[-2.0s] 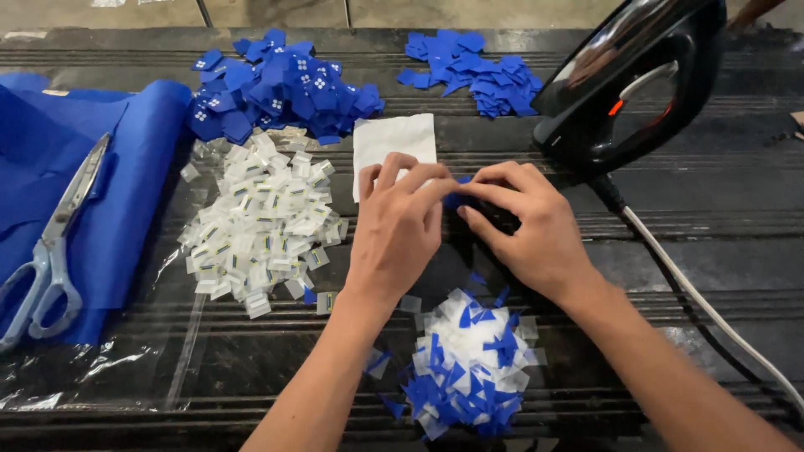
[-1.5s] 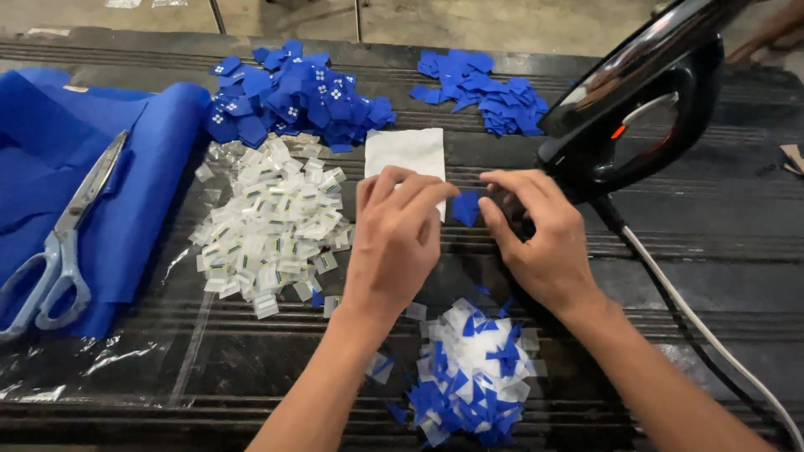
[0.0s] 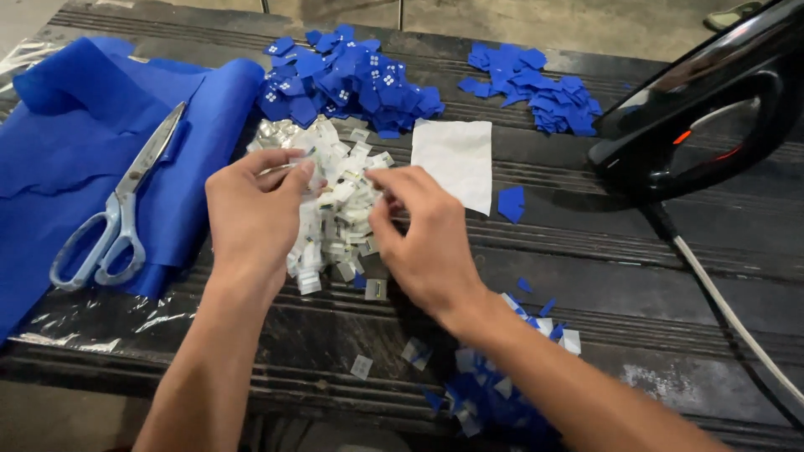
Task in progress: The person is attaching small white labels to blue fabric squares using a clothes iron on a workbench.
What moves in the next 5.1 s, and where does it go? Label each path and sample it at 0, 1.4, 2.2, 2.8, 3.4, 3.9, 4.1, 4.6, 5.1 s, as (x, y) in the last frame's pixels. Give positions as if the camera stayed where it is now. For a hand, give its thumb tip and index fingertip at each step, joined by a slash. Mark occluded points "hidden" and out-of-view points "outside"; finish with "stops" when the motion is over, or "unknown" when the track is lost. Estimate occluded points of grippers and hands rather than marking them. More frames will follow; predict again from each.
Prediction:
heap of small white labels: (329, 201) (327, 201) (320, 193) (323, 202) (320, 203) (303, 193) (300, 195) (313, 202) (309, 206)
left hand: (314, 166)/(316, 151) (290, 190)/(224, 121) (314, 224)/(307, 162) (289, 184)/(290, 151) (285, 173)/(277, 143) (299, 216)/(265, 158) (290, 210)/(268, 155) (269, 194)/(257, 148) (278, 193)/(259, 147)
right hand: (374, 198)/(364, 174) (364, 153)/(350, 137) (342, 197)/(336, 174) (354, 152)/(344, 137) (329, 195)/(326, 139) (319, 205)/(314, 177) (322, 189)/(318, 187) (350, 151)/(337, 140) (334, 168)/(310, 135)

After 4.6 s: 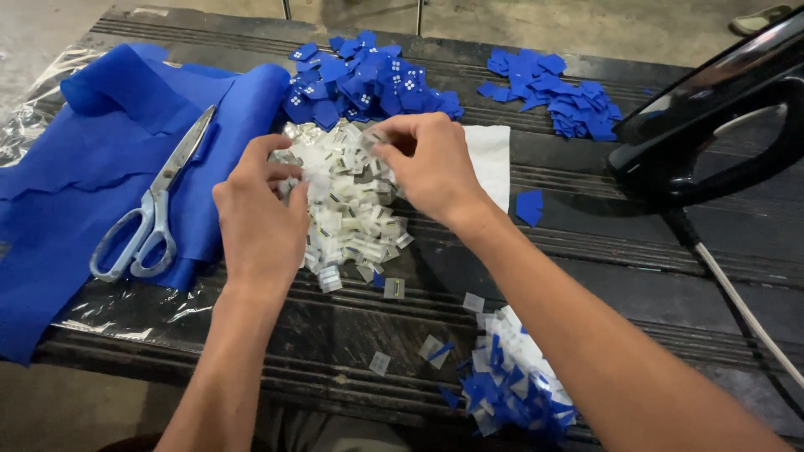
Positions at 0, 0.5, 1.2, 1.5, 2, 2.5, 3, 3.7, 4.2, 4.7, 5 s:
small translucent label with four white dots: hidden hidden hidden hidden hidden hidden hidden hidden (328, 164) (357, 158) (363, 152)
left hand: (298, 190)/(289, 146) (306, 189)/(290, 145) (334, 229)/(331, 176) (333, 242)/(307, 179) (326, 218)/(327, 182) (296, 192)/(290, 166) (293, 178)/(294, 157) (313, 169)/(317, 149) (292, 171)/(308, 162) (294, 168)/(310, 159) (276, 171)/(299, 150)
right hand: (375, 150)/(363, 139) (361, 166)/(338, 134) (350, 219)/(346, 187) (350, 267)/(348, 176) (362, 217)/(353, 198) (367, 161)/(356, 153) (344, 174)/(328, 154) (318, 185)/(318, 163) (329, 162)/(330, 166) (359, 152)/(352, 171) (364, 154)/(361, 165)

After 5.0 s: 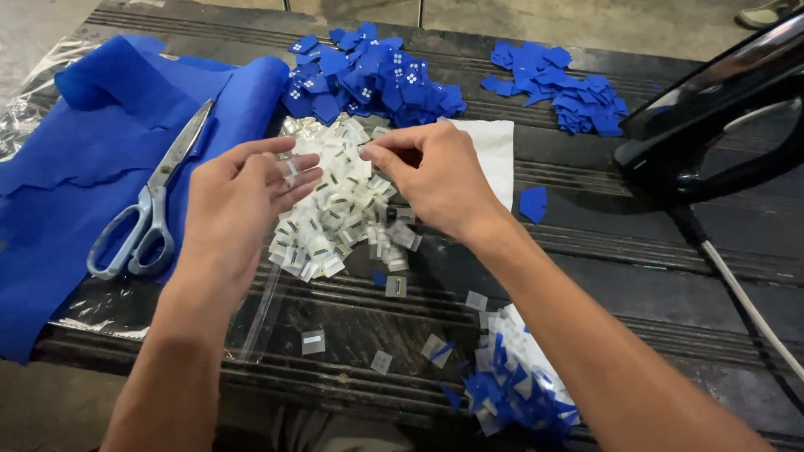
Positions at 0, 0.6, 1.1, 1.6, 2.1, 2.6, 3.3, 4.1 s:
small translucent label with four white dots: (363, 148) (425, 158) (488, 152) (543, 170) (566, 185) (549, 189) (545, 196) (546, 195)
left hand: (274, 167)/(298, 146) (290, 175)/(296, 142) (478, 154)/(481, 157) (533, 174)/(546, 169) (522, 180)/(537, 173) (528, 219)/(536, 210) stops
right hand: (364, 150)/(362, 161) (429, 161)/(424, 163) (492, 158)/(492, 146) (541, 184)/(544, 171) (561, 197)/(570, 169) (554, 197)/(553, 183) (549, 202)/(554, 174) (549, 202)/(556, 164)

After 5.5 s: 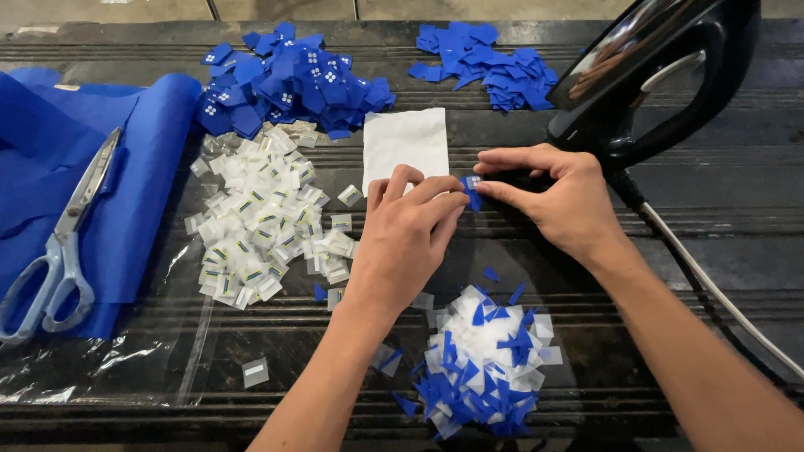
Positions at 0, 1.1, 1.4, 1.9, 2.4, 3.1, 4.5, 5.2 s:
white pressing sheet: (406, 148) (406, 148) (406, 148) (406, 148) (405, 148) (403, 147) (481, 186) (479, 196)
left hand: (460, 210)/(469, 199) (461, 210)/(468, 199) (461, 210)/(468, 200) (459, 209)/(469, 200) (424, 218)/(440, 174) (412, 178)/(423, 150) (435, 182)/(430, 145) (455, 194)/(457, 172)
right hand: (477, 191)/(479, 155) (478, 192)/(479, 154) (477, 190)/(482, 153) (481, 199)/(484, 153) (481, 198)/(485, 149) (508, 144)/(488, 134) (502, 184)/(506, 158) (495, 187)/(500, 164)

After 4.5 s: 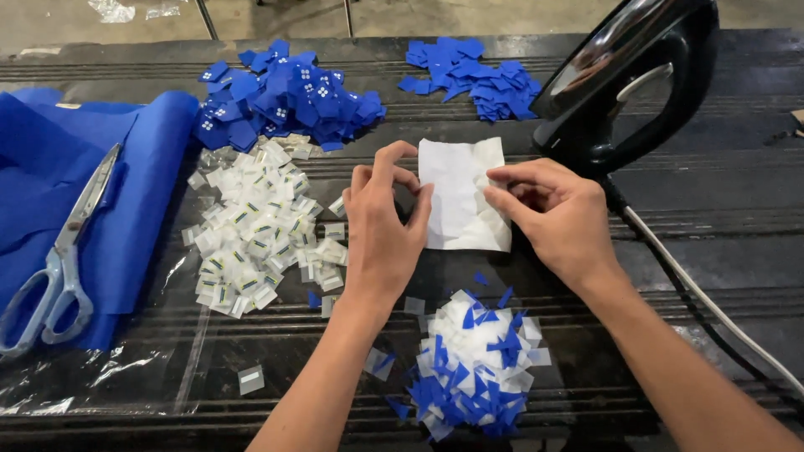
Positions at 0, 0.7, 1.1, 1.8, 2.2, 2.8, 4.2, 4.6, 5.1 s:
black clothes iron: (626, 88) (626, 88) (626, 88) (635, 67) (589, 67) (603, 199) (611, 208) (616, 207) (619, 189)
left hand: (423, 191)/(416, 156) (443, 202)/(443, 181) (439, 207)/(441, 190) stops
right hand: (487, 192)/(489, 167) (481, 195)/(485, 173) (481, 193)/(486, 175) (660, 86)/(671, 96) (613, 40)/(628, 55) (556, 113)/(609, 123) (549, 139)/(589, 175) (555, 137)/(596, 179) (571, 112)/(623, 116)

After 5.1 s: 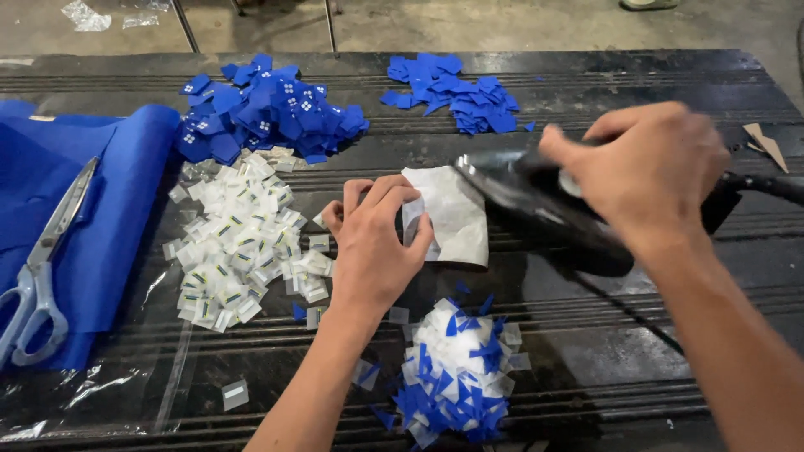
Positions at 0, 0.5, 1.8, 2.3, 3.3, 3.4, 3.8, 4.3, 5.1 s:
white pressing sheet: (446, 215) (444, 214) (444, 214) (446, 213) (437, 181) (436, 181) (429, 167) (381, 175) (378, 173)
black clothes iron: (588, 198) (574, 93) stops
left hand: (423, 219)/(417, 205) (423, 221)/(418, 205) (454, 251)/(442, 193) (446, 241)/(444, 206) (433, 210)/(440, 198) (432, 204)/(439, 197) (419, 191)/(435, 175) (411, 213)/(392, 182) (430, 203)/(426, 153)
right hand: (541, 127)/(589, 131) (607, 97)/(631, 97) (493, 182)/(484, 174) (501, 182)/(489, 171) (509, 182)/(495, 179) (498, 186)/(483, 189) (448, 216)/(445, 202) (451, 204)/(454, 196) (441, 205)/(442, 178)

